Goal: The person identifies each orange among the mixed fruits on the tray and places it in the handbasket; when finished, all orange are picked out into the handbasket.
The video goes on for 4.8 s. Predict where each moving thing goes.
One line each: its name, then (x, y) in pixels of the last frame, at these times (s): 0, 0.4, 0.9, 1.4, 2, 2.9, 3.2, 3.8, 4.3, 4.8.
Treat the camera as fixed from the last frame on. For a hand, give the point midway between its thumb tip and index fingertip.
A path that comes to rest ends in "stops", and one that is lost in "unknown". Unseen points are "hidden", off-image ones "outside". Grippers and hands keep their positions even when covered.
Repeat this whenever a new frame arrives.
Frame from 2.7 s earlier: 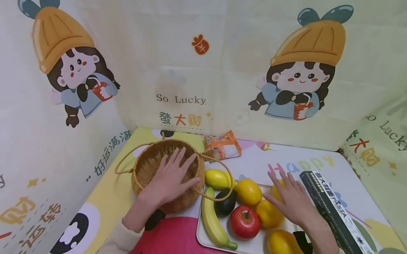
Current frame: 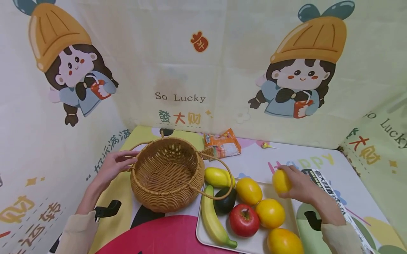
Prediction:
orange: (283, 182) (266, 163) (217, 148) (178, 149) (158, 156) (161, 166) (164, 169) (174, 163) stops
right hand: (279, 184) (262, 165) (213, 150) (174, 152) (153, 158) (155, 168) (156, 167) (158, 161) (183, 161) (207, 167)

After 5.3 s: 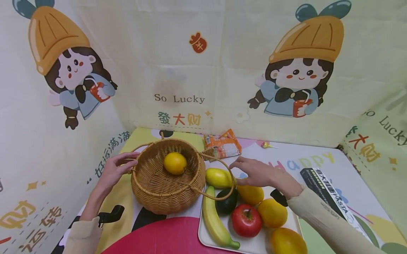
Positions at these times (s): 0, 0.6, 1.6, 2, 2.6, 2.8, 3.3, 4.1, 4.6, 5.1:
orange: (250, 192) (250, 192) (250, 192) (250, 192) (249, 192) (249, 191) (248, 179) (202, 164) (170, 165) (160, 169)
right hand: (233, 178) (243, 191) (242, 196) (243, 197) (244, 199) (244, 197) (243, 183) (198, 167) (166, 168) (154, 173)

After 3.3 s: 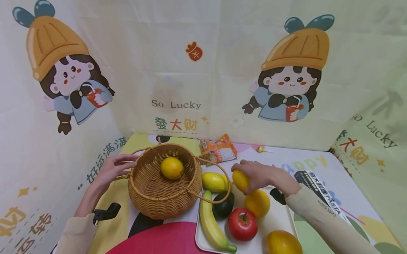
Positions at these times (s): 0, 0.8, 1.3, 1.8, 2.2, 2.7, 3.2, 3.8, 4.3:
orange: (243, 180) (200, 165) (168, 167) (158, 173) (155, 177) (154, 182) (156, 186) (152, 188) (152, 188)
right hand: (239, 186) (195, 169) (163, 172) (151, 177) (148, 180) (149, 186) (146, 187) (152, 186) (158, 174)

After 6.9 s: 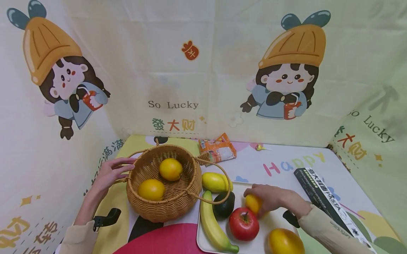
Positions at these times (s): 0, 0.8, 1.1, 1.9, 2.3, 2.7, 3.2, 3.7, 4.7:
orange: (255, 202) (254, 203) (254, 197) (223, 170) (193, 161) (172, 164) (172, 174) (172, 178) (179, 186)
right hand: (253, 212) (251, 214) (251, 206) (219, 178) (189, 170) (169, 172) (168, 182) stops

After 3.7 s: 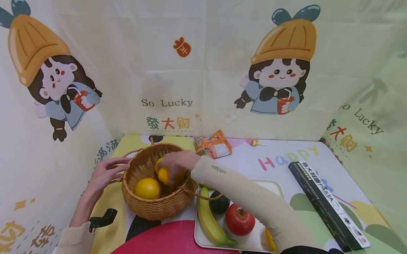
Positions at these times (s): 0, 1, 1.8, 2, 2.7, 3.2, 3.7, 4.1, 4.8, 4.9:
orange: (167, 176) (174, 184) stops
orange: (271, 240) (271, 240) (271, 240) (271, 240) (271, 240) (271, 240) (272, 234) (272, 235) (258, 208) (251, 202)
right hand: (164, 182) (162, 182) (200, 176) (211, 179) (252, 203) (264, 228) (265, 241) (267, 245) (257, 218) (251, 212)

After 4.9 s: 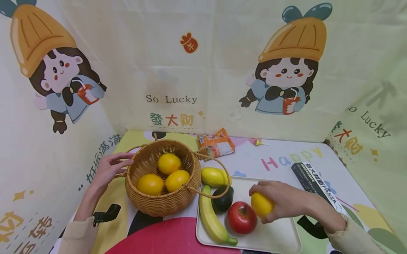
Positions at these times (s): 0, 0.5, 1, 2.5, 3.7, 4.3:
orange: (263, 204) (223, 172) (188, 159) (163, 169) stops
right hand: (255, 212) (215, 180) (181, 167) (156, 175) (155, 181) (158, 170)

